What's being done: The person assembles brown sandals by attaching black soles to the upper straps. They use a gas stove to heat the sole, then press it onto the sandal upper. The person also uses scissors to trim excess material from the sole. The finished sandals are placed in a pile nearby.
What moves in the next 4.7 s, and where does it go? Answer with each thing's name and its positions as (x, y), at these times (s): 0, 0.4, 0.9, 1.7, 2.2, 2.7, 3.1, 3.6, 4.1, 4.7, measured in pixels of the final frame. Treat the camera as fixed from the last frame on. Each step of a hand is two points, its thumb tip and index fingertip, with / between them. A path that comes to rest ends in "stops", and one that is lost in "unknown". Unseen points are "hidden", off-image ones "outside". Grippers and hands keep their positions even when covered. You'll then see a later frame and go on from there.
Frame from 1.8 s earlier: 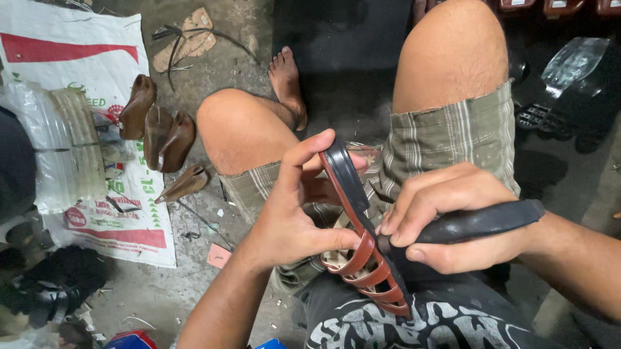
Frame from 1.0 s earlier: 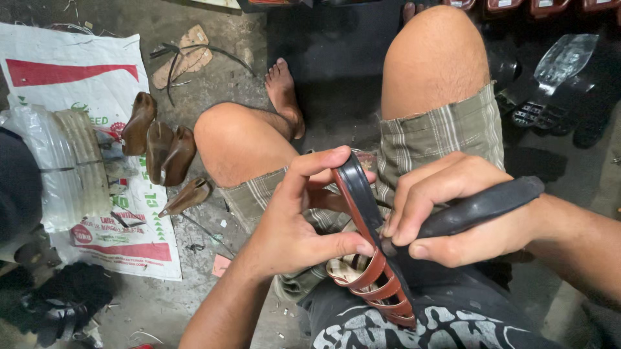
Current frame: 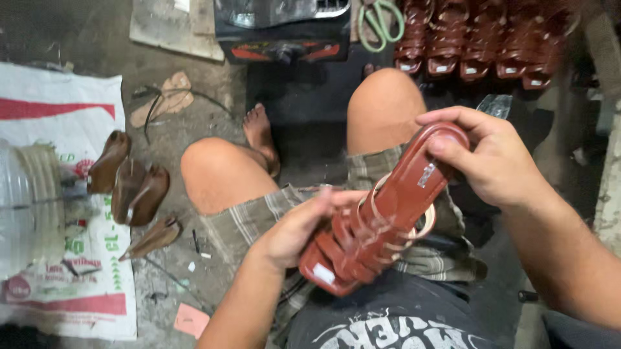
brown strappy sandal: (383, 208) (397, 154) (391, 161) (394, 113) (382, 107) (420, 64) (416, 39) (410, 45) (404, 31) (404, 31)
left hand: (330, 187)/(380, 191) (335, 176)/(345, 152) (353, 175)/(356, 156) (195, 175)/(176, 168) (188, 176)/(179, 167) unknown
right hand: (439, 146)/(427, 123) (436, 154)/(441, 135) (396, 165)/(409, 167) (400, 129)/(407, 131) (373, 109)/(371, 102) (440, 93)/(430, 105) (423, 78)/(416, 79) (413, 77)/(411, 74) (479, 231)/(473, 237) (451, 215)/(448, 210)

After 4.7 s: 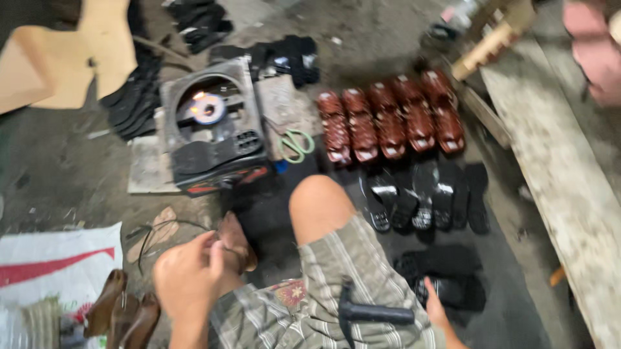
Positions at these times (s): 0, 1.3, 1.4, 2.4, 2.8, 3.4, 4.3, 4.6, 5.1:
stack of black soles: (443, 279) (443, 279) (443, 279) (313, 277) (310, 281) (300, 267) (356, 108) (284, 81) (231, 138)
single black sole: (217, 151) (217, 151) (217, 151) (217, 151) (217, 151) (217, 151) (217, 151) (238, 151) (279, 263)
left hand: (218, 244)/(209, 235) (199, 262)/(190, 252) (209, 260)/(200, 247) (242, 333)/(191, 313) (243, 321)/(208, 302) (242, 303)/(192, 292) (248, 169)/(243, 138) (238, 154)/(241, 138) (281, 261)/(290, 224)

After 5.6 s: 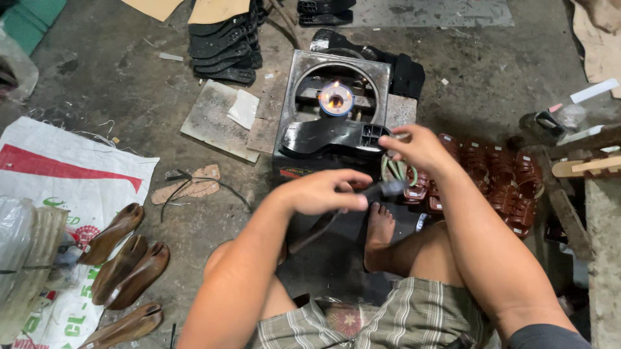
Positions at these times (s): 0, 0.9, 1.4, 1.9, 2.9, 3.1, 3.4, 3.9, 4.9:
single black sole: (342, 211) (367, 72) (368, 88) (351, 87) (430, 319) (427, 322) (390, 302) (354, 251) (379, 336)
green-handled scissors: (396, 170) (396, 170) (396, 170) (396, 170) (396, 170) (396, 170) (396, 170) (380, 162) (444, 340)
left hand: (357, 204)/(365, 184) (294, 117)/(280, 100) (323, 142)/(316, 118) (317, 131)/(301, 105) (347, 282)/(371, 265) (346, 281)/(375, 265) (345, 276)/(340, 249) (330, 253)/(331, 243) outside/(397, 331)
right hand: (385, 137)/(393, 128) (377, 113)/(396, 89) (378, 125)/(394, 82) (395, 116)/(416, 79) (511, 286)/(504, 279) (517, 292)/(509, 284) (470, 295)/(464, 282) (381, 181)/(394, 170) outside/(448, 322)

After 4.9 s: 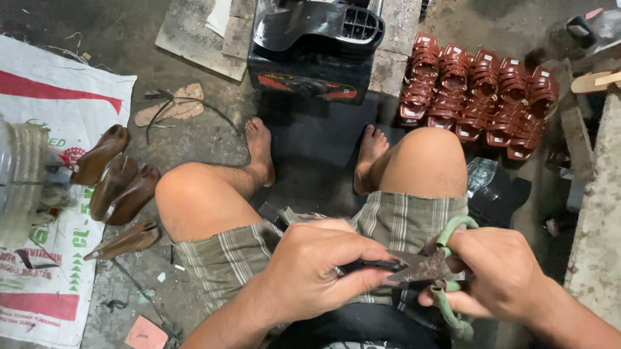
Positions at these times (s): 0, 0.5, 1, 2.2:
single black sole: (354, 264) (278, 234) (394, 255) (289, 220)
green-handled scissors: (437, 267) (448, 284) (472, 243) (427, 276)
left hand: (385, 279)/(385, 258) (381, 297)/(384, 273) (382, 263)/(347, 204) (339, 251)/(337, 237)
right hand: (425, 298)/(447, 249) (457, 309)/(481, 275) (433, 268)/(436, 250) (408, 314)/(420, 262)

